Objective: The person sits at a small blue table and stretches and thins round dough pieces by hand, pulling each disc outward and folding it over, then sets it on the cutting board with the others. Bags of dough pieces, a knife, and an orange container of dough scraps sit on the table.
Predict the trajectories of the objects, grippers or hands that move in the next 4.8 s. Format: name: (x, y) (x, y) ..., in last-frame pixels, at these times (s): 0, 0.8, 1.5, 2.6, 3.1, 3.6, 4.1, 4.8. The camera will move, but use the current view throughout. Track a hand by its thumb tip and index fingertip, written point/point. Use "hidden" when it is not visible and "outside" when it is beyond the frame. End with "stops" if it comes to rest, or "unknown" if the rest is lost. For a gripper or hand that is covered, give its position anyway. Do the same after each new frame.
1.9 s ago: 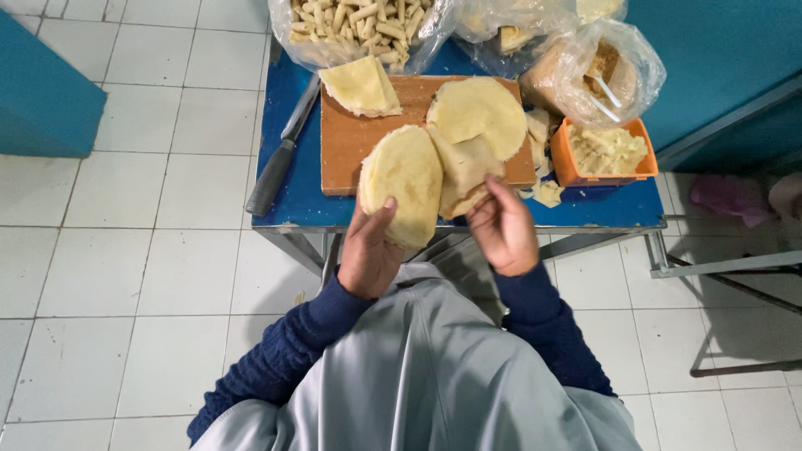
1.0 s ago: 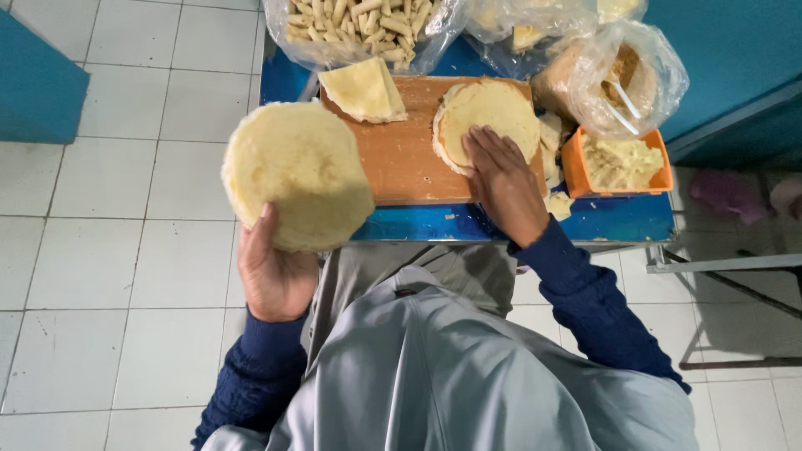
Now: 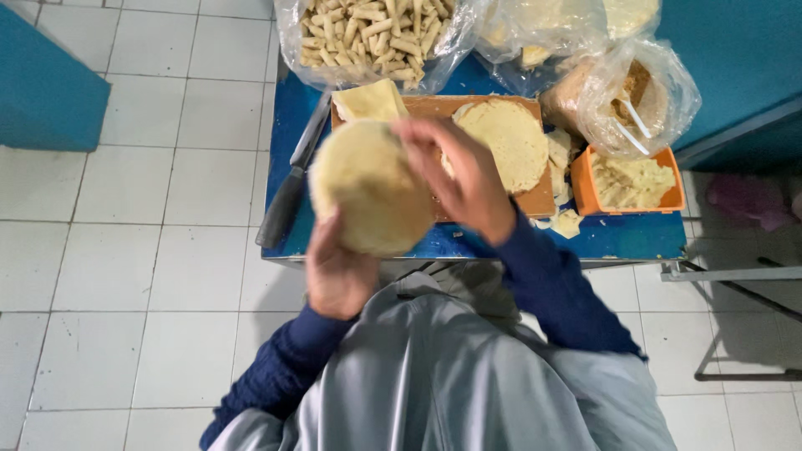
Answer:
hand-sized stack of round dough sheets: (371, 188) (430, 182) (433, 185) (440, 185) (438, 175) (431, 185) (435, 189) (421, 184)
left hand: (331, 214)/(344, 182) (409, 200)/(419, 172) (419, 200)/(417, 192) (431, 216)/(417, 180) (435, 215)/(421, 180) (423, 206)/(418, 172) (425, 223)/(422, 186) (424, 220)/(414, 168)
right hand: (399, 167)/(398, 126) (442, 212)/(442, 211) (443, 223)/(452, 220) (447, 217)/(453, 216) (455, 215)/(455, 216) (476, 206)/(472, 209) (440, 219)/(453, 201) (431, 234)/(448, 216)

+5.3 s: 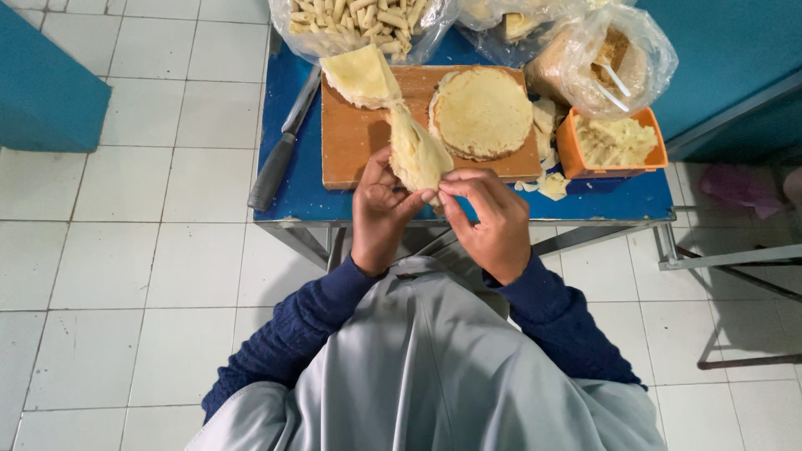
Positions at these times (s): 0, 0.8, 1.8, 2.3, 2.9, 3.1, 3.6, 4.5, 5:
hand-sized stack of round dough sheets: (417, 153) (418, 162) (413, 175) (421, 189) (419, 187) (414, 187) (389, 164) (394, 177) (413, 170)
thin round dough sheet: hidden (443, 171) (452, 185) (461, 174) (470, 171) (471, 177) (469, 192) (484, 109) (482, 110)
left hand: (430, 195)/(409, 147) (424, 184)/(406, 143) (401, 168)/(399, 149) (413, 190)/(412, 159) (404, 193)/(408, 163) (396, 195)/(398, 163) (348, 166)/(355, 132) (366, 180)/(371, 151) (408, 181)/(406, 166)
right hand: (442, 193)/(447, 184) (464, 171)/(461, 173) (455, 167)/(446, 158) (446, 157)/(457, 156) (446, 165)/(459, 153) (460, 152)/(464, 150) (497, 183)/(480, 174) (485, 146)/(471, 115) (427, 202)/(438, 187)

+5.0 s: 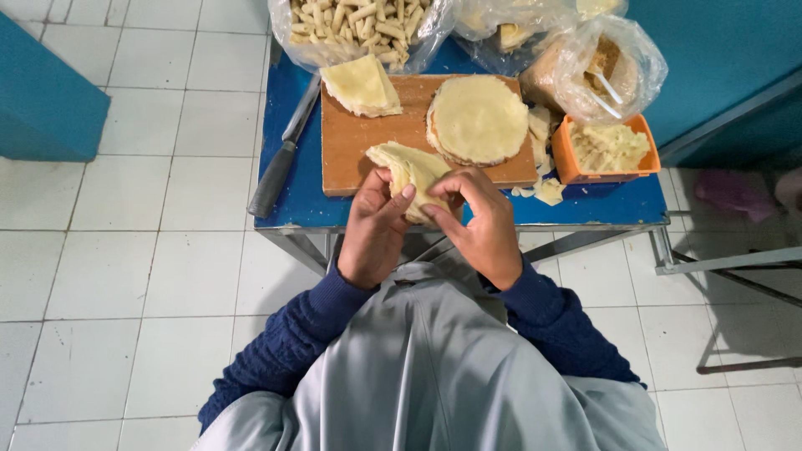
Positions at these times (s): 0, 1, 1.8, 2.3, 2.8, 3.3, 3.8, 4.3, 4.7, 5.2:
hand-sized stack of round dough sheets: (411, 177) (418, 179) (415, 179) (427, 163) (411, 177) (390, 181) (396, 186) (411, 181) (425, 195) (428, 198)
thin round dough sheet: hidden hidden hidden hidden (466, 191) (580, 141) (477, 114) stops
left hand: (407, 187)/(405, 173) (414, 181)/(411, 169) (433, 198)/(406, 170) (435, 202)/(423, 178) (413, 185)/(402, 162) (365, 179)/(361, 156) (350, 194)/(358, 176) (403, 204)/(399, 197) (419, 217)/(413, 208) (418, 219)/(413, 210)
right hand: (426, 208)/(436, 193) (441, 201)/(446, 195) (454, 184)/(447, 190) (427, 207)/(448, 161) (492, 185)/(466, 176) (592, 140)/(583, 120) (462, 139)/(463, 105) (425, 204)/(437, 184) (437, 204)/(441, 196) (436, 208)/(441, 204)

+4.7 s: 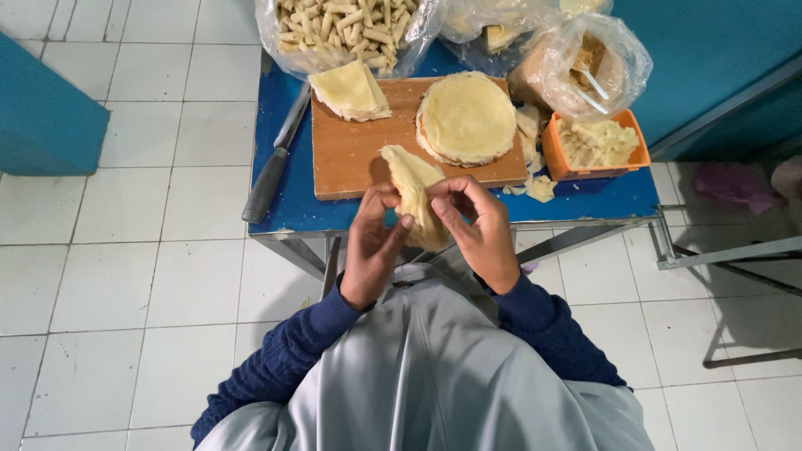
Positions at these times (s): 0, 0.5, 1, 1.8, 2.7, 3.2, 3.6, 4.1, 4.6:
hand-sized stack of round dough sheets: (417, 197) (420, 199) (420, 205) (426, 192) (420, 194) (411, 197) (409, 191) (394, 178) (362, 176)
thin round dough sheet: hidden hidden hidden hidden hidden (448, 198) (458, 187) (449, 190) (530, 192)
left hand: (413, 218)/(407, 210) (412, 220)/(407, 212) (402, 210)/(401, 196) (426, 222)/(431, 196) (417, 219)/(412, 202) (407, 216)/(391, 172) (397, 210)/(385, 175) (372, 192)/(359, 159) (330, 178)/(327, 147)
right hand: (430, 205)/(434, 197) (428, 209)/(434, 205) (452, 203)/(451, 205) (420, 224)/(444, 192) (444, 170)/(450, 168) (458, 166)/(446, 165) (457, 161)/(462, 140) (473, 175)/(452, 164) (560, 181)/(550, 165)

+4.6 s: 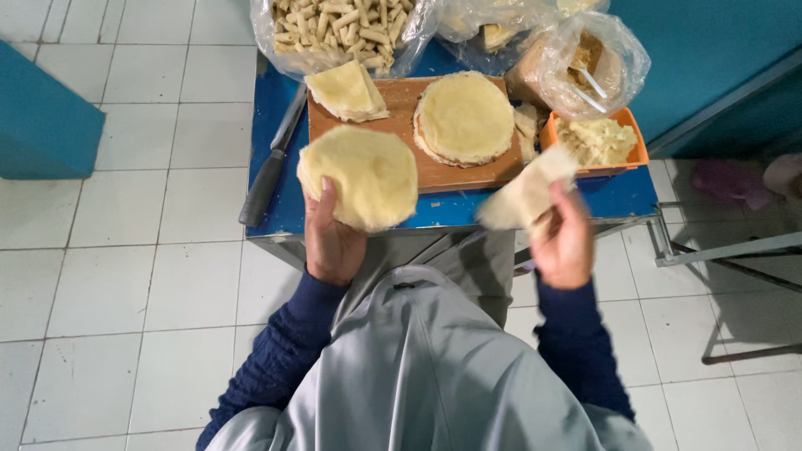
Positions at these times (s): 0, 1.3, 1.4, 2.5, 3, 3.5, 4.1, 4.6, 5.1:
hand-sized stack of round dough sheets: (360, 177) (396, 190) (395, 192) (391, 203) (377, 183) (377, 189) (386, 190) (412, 185) (403, 196)
thin round dough sheet: (529, 192) (463, 117) (463, 117) (463, 117) (463, 117) hidden hidden hidden hidden
thin round dough sheet: hidden hidden (417, 173) (472, 209) (512, 60) (466, 113) stops
left hand: (327, 179)/(324, 148) (404, 204)/(401, 185) (402, 205)/(401, 185) (346, 192)/(365, 161) (336, 182)/(353, 157) (334, 188)/(351, 164) (350, 193)/(360, 172) (412, 196)/(402, 200) (405, 198)/(399, 168)
right hand: (558, 180)/(548, 164) (428, 190)/(434, 185) (436, 184)/(442, 185) (516, 201)/(499, 189) (504, 110)/(494, 92) (459, 155)/(448, 131) (416, 140)/(406, 88) (422, 211)/(437, 196) (461, 189)/(449, 183)

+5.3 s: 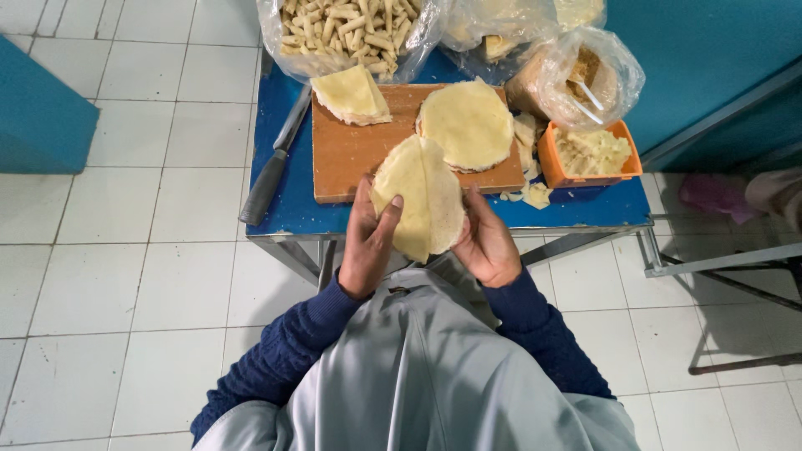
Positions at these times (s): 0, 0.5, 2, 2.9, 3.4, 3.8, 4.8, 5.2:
hand-sized stack of round dough sheets: (403, 198) (385, 197) (417, 196) (418, 194) (418, 188) (420, 185) (412, 188) (402, 185)
thin round dough sheet: (444, 200) (517, 202) (467, 122) stops
left hand: (398, 198)/(397, 169) (357, 181)/(361, 167) (412, 199)/(410, 199) (430, 210)/(414, 196) (427, 211)/(412, 201) (422, 205)/(410, 200) (398, 195)/(406, 176) (370, 182)/(384, 164)
right hand: (468, 189)/(443, 183) (562, 186)/(549, 171) (442, 210)/(438, 207) (444, 209)/(443, 212) (440, 207)/(434, 211) (434, 216)/(432, 213) (448, 186)/(432, 168) (473, 192)/(457, 173)

